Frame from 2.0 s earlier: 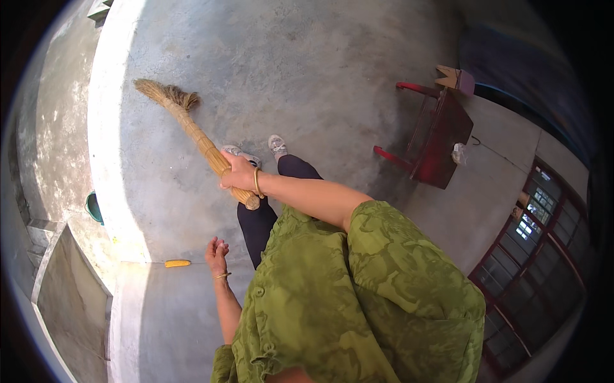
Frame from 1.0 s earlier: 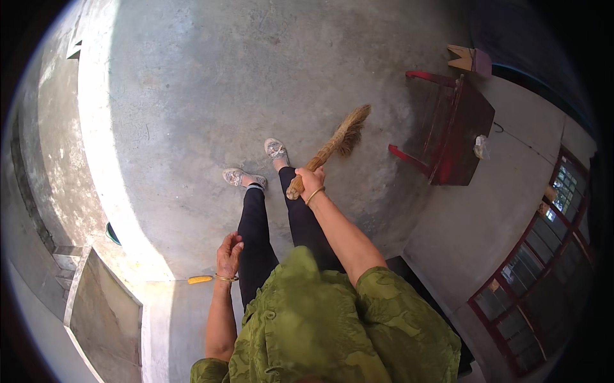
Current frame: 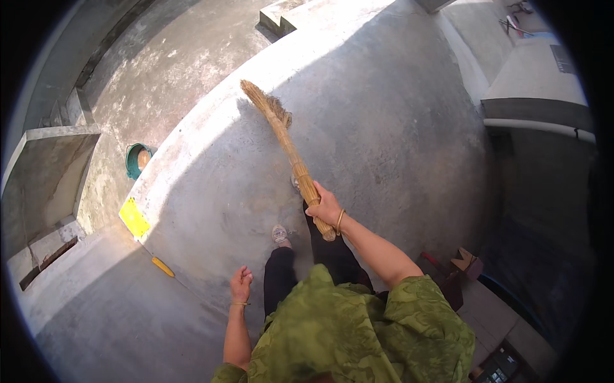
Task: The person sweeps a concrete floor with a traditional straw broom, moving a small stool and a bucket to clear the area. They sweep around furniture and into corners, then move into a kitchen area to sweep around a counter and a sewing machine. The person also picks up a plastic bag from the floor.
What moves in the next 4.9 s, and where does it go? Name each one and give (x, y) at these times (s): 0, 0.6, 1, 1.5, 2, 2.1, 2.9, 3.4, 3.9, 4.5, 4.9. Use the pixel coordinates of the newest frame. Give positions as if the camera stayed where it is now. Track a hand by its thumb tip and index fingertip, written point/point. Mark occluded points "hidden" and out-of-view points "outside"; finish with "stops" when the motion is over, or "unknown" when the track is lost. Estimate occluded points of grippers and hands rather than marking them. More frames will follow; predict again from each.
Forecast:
straw broom: (286, 146) (275, 92) (226, 200) (257, 206) (213, 258) (211, 267) (215, 297) (173, 218) (251, 278) (182, 214) (236, 220)
left hand: (250, 276)/(246, 267) (301, 284)/(296, 279) (315, 284)/(309, 279) (320, 292)/(315, 287) (327, 294)/(322, 291) (330, 294)/(325, 291) (354, 269)/(349, 269) (314, 272)/(310, 269) (319, 276)/(316, 273) (303, 265)/(299, 261) (291, 261)/(288, 258)
right hand: (309, 208)/(316, 179) (279, 131)/(283, 118) (266, 229)/(256, 204) (289, 232)/(286, 222) (253, 266)/(241, 247) (255, 277)/(242, 260) (226, 290)/(226, 282) (198, 210)/(198, 206) (273, 258)/(254, 261) (212, 198)/(207, 186) (251, 184)/(244, 185)

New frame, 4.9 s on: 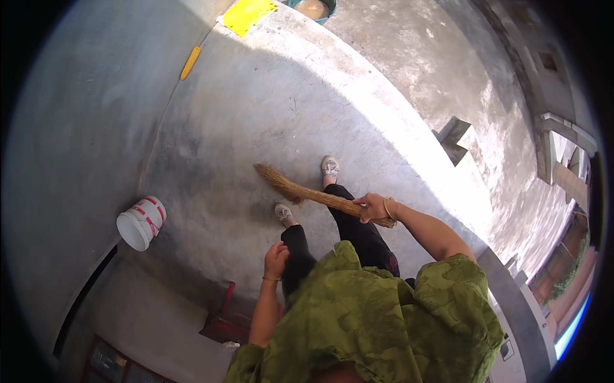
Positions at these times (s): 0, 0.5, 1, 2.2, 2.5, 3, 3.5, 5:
straw broom: (317, 196) (345, 76) (305, 91) (373, 6) outside (384, 33) (367, 14) (464, 194)
left hand: (285, 251)/(283, 243) (283, 231)/(280, 222) (267, 198)/(266, 190) (322, 141)/(314, 135) (330, 131)/(324, 125) (332, 121)/(325, 116) (334, 124)/(327, 119) (364, 121)/(369, 118)
right hand: (366, 220)/(356, 201) (396, 112)/(388, 92) (359, 136)/(352, 116) (428, 34)/(411, 23) (424, 11)/outside (433, 61)/(420, 53) (417, 59)/(405, 46) (437, 231)/(443, 222)

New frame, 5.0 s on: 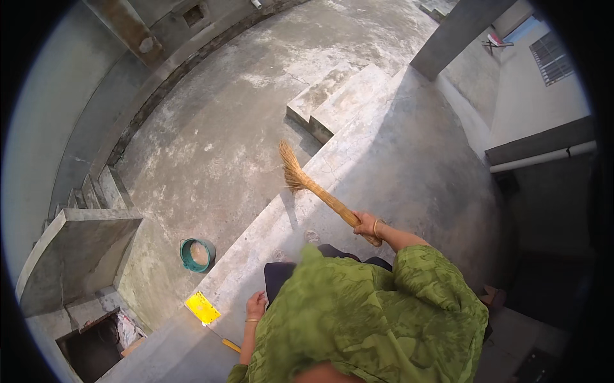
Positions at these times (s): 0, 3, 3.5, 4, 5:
straw broom: (323, 195) (522, 231) (541, 250) (546, 267) (536, 307)
purple patterned door curtain: hidden (548, 293) (548, 293) (548, 293) (556, 306)
right hand: (355, 232)/(352, 215) (521, 226)/(519, 228) (539, 245)/(537, 246) (547, 265)/(544, 265) (537, 306)/(536, 306)

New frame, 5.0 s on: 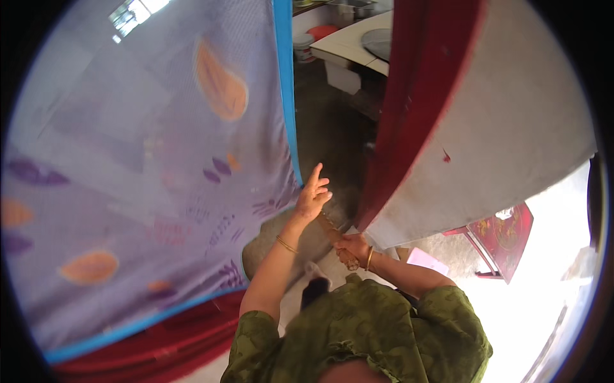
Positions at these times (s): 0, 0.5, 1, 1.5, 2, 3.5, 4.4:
straw broom: (331, 232) (294, 170) (262, 123) (266, 78) (293, 61) (330, 52) (336, 53)
purple patterned door curtain: (158, 172) (159, 198) (211, 182) hidden hidden hidden hidden
left hand: (329, 195)/(317, 165) (126, 161)/(105, 163) (146, 174)/(141, 175) (211, 90)/(212, 88) (250, 60)/(253, 59) (292, 33)/(294, 35) (286, 42)/(287, 44)
right hand: (338, 240)/(335, 240) (291, 183)/(292, 185) (264, 128)/(266, 129) (271, 100)/(277, 93) (285, 70)/(286, 70) (321, 52)/(329, 55) (331, 57)/(333, 58)

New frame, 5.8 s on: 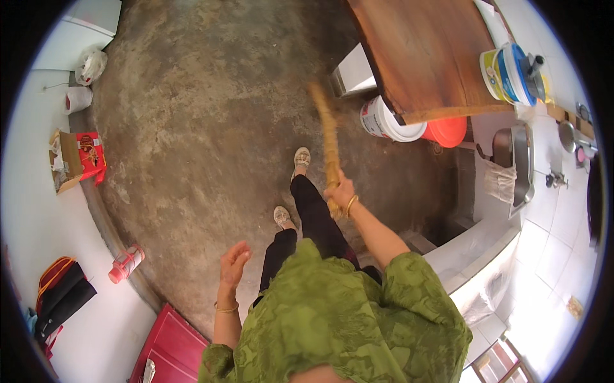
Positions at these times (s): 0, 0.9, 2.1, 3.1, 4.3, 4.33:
straw broom: (330, 148) (359, 120) (304, 48) (322, 9) outside outside
left hand: (247, 252)/(245, 242) (256, 158)/(258, 149) (197, 146)/(200, 141) (208, 73)/(210, 73) (173, 3)/(177, 5) (173, 2)/(177, 3)
right hand: (328, 191)/(338, 171) (372, 145)/(371, 145) (290, 70)/(299, 67) (304, 26)/(317, 21) outside outside

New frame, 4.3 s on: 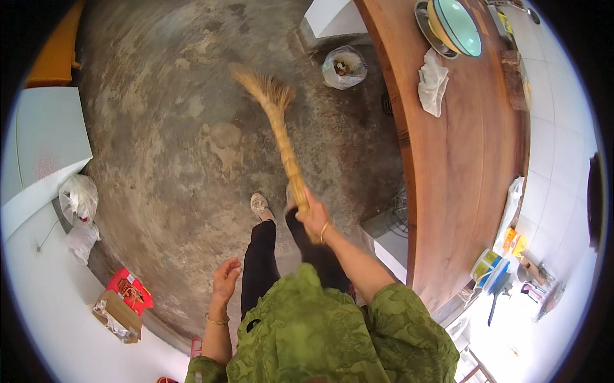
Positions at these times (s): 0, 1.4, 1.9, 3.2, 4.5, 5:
straw broom: (284, 146) (366, 89) (321, 122) (353, 116) (326, 123) (305, 142)
left hand: (238, 270)/(237, 260) (248, 253)/(246, 246) (243, 249)/(242, 239) (260, 256)/(258, 248) (255, 240)/(254, 231) (254, 255)/(252, 246)
right hand: (302, 214)/(310, 186) (348, 104)/(355, 100) (341, 188)/(349, 164) (355, 166)/(367, 151) (350, 188)/(356, 171) (304, 195)/(314, 170)

